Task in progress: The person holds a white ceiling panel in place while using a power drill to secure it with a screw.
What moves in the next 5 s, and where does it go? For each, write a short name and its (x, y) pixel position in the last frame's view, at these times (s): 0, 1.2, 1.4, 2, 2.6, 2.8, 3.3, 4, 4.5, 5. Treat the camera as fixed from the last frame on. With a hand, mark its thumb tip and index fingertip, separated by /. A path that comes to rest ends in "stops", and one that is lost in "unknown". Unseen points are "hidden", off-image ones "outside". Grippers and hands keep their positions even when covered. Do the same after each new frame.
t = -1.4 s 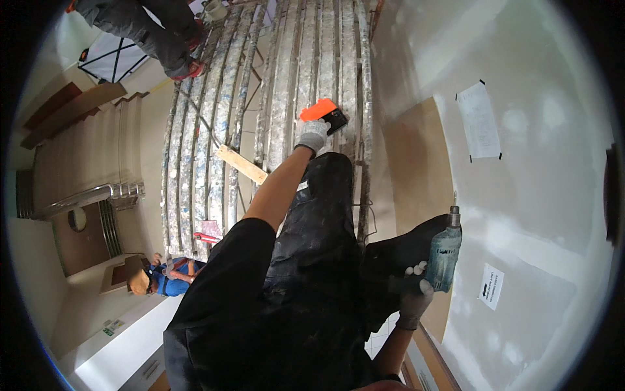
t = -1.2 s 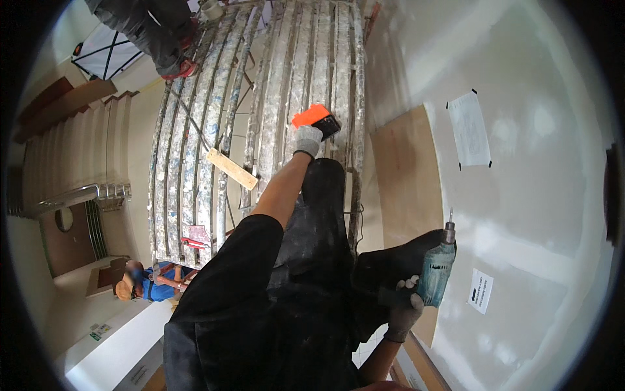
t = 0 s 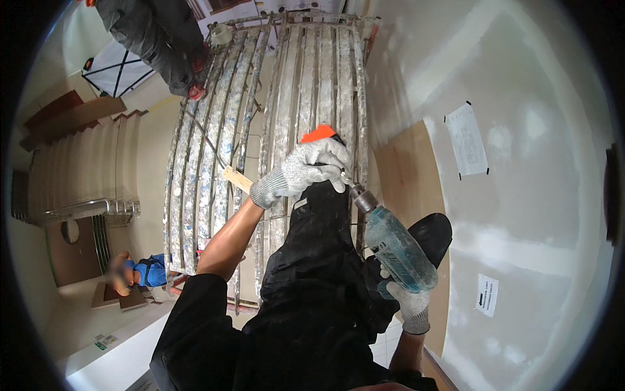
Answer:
teal corded power drill: (396, 248) (436, 241) (505, 228) hidden hidden hidden hidden hidden hidden hidden
small black screw: (341, 173) (398, 146) hidden hidden hidden hidden hidden hidden hidden hidden
left hand: (335, 174)/(341, 165) (393, 158)/(405, 137) unknown
right hand: (386, 286)/(398, 257) (412, 281)/(418, 256) (446, 266)/(504, 213) unknown

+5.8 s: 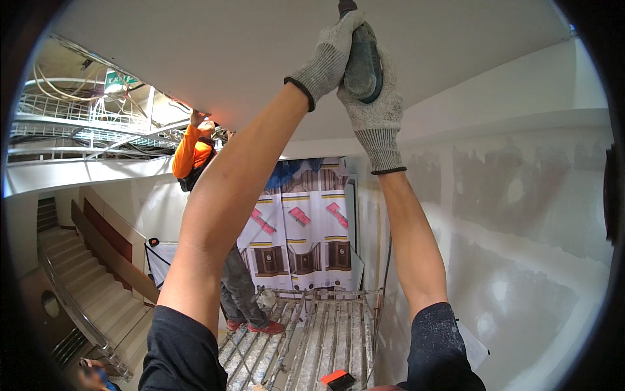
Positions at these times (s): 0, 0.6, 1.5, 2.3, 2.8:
left hand: (360, 17)/(362, 35) (358, 8)/(371, 32) (355, 8)/(369, 29) (353, 3)/(367, 23) (353, 2)/(367, 20)
right hand: (337, 91)/(377, 52) (338, 86)/(378, 48) (335, 80)/(374, 44) (336, 81)/(372, 41) (340, 74)/(374, 37)

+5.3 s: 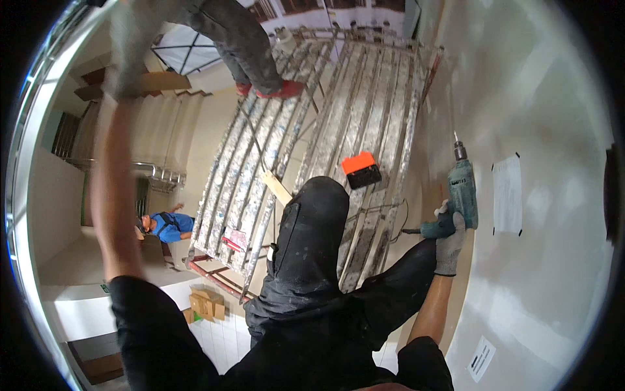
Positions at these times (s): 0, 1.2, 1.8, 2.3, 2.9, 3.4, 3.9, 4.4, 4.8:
teal corded power drill: (462, 193) (478, 216) (500, 268) (516, 170) (516, 131) (503, 128) (498, 118) (451, 100) (424, 105)
beige power strip: (278, 190) (313, 119) (331, 111) stops
left hand: (207, 25)/(197, 1) (301, 107)/(314, 114) (335, 193)/(338, 182) (353, 153)/(353, 160) (366, 117)/(364, 107) (371, 183)/(375, 180) (371, 178)/(373, 176) (362, 150)/(367, 152) (331, 75)/(341, 73)
right hand: (458, 216)/(457, 202) (473, 235)/(472, 223) (481, 287)/(487, 276) (525, 157)/(522, 153) (520, 160)/(522, 144) (500, 162)/(506, 152) (505, 160)/(504, 157) (450, 130)/(454, 125) (416, 139)/(430, 126)

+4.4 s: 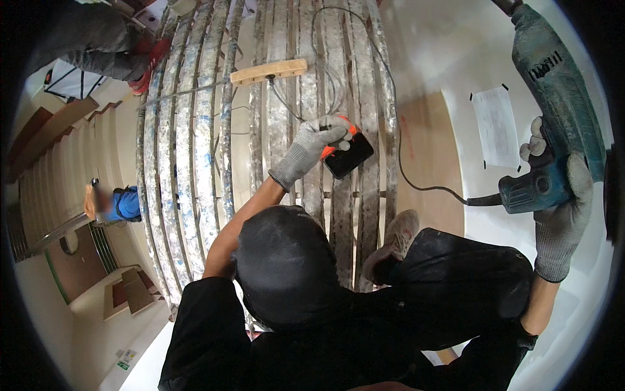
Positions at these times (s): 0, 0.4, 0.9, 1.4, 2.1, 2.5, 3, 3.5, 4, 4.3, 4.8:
teal corded power drill: (557, 90) (538, 99) (509, 100) (505, 100) (490, 89) (463, 47) hidden hidden hidden hidden hidden
left hand: (339, 128)/(345, 127) (269, 5)/outside outside outside outside unknown
right hand: (571, 164)/(545, 124) (542, 195)/(531, 136) (494, 191)/(504, 144) (488, 191)/(500, 147) (460, 201)/(472, 146) (452, 141)/(468, 76) unknown

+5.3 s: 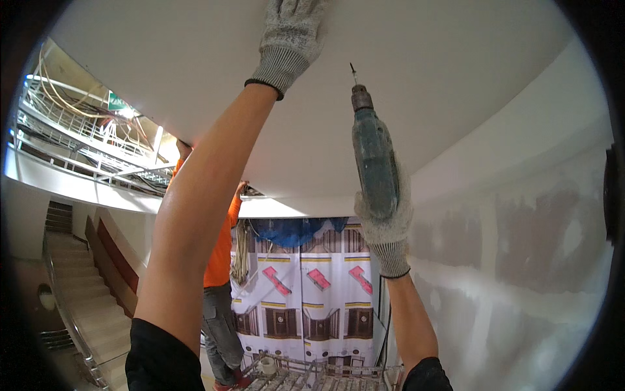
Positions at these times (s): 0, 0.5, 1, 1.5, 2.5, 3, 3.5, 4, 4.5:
teal corded power drill: (374, 161) (354, 158) (351, 159) (350, 156) (344, 155) (344, 160) (344, 159) stops
small black screw: (352, 67) (335, 85) (336, 96) hidden hidden hidden hidden hidden hidden
left hand: (321, 23)/outside (315, 69)/(328, 39) (315, 98)/(332, 75) (327, 99)/(325, 98) (336, 97)/(343, 107) (345, 124)/(351, 135) (347, 125)/(349, 132) (346, 121)/(349, 130) (343, 121)/(346, 130)
right hand: (357, 197)/(390, 158) (344, 188)/(371, 154) (339, 184)/(365, 153) (337, 182)/(363, 153) (331, 181)/(358, 152) (327, 181)/(354, 150) (327, 177)/(354, 148) stops

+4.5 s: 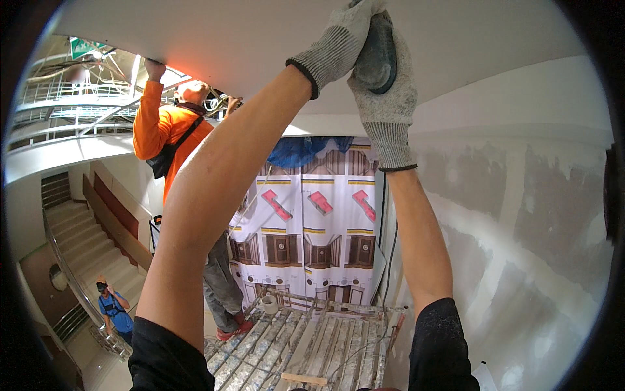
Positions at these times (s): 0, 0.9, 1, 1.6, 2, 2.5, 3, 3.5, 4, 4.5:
teal corded power drill: (375, 51) (373, 49) (373, 49) (373, 48) (374, 47) (374, 48) (374, 48) (380, 47) (377, 44) (408, 68)
left hand: (379, 3)/(381, 19) outside/(381, 17) outside/(384, 16) outside/(385, 15) outside/(383, 12) outside/(383, 10) outside/(385, 9) outside/(386, 7) outside/(391, 10) (399, 23)/(408, 39)
right hand: (347, 78)/(391, 37) (349, 72)/(391, 33) (349, 73)/(390, 32) (354, 68)/(386, 23) (358, 70)/(391, 23) (364, 60)/(390, 20) (365, 63)/(398, 24) (369, 61)/(403, 22) (379, 65)/(400, 18) (393, 102)/(426, 55)

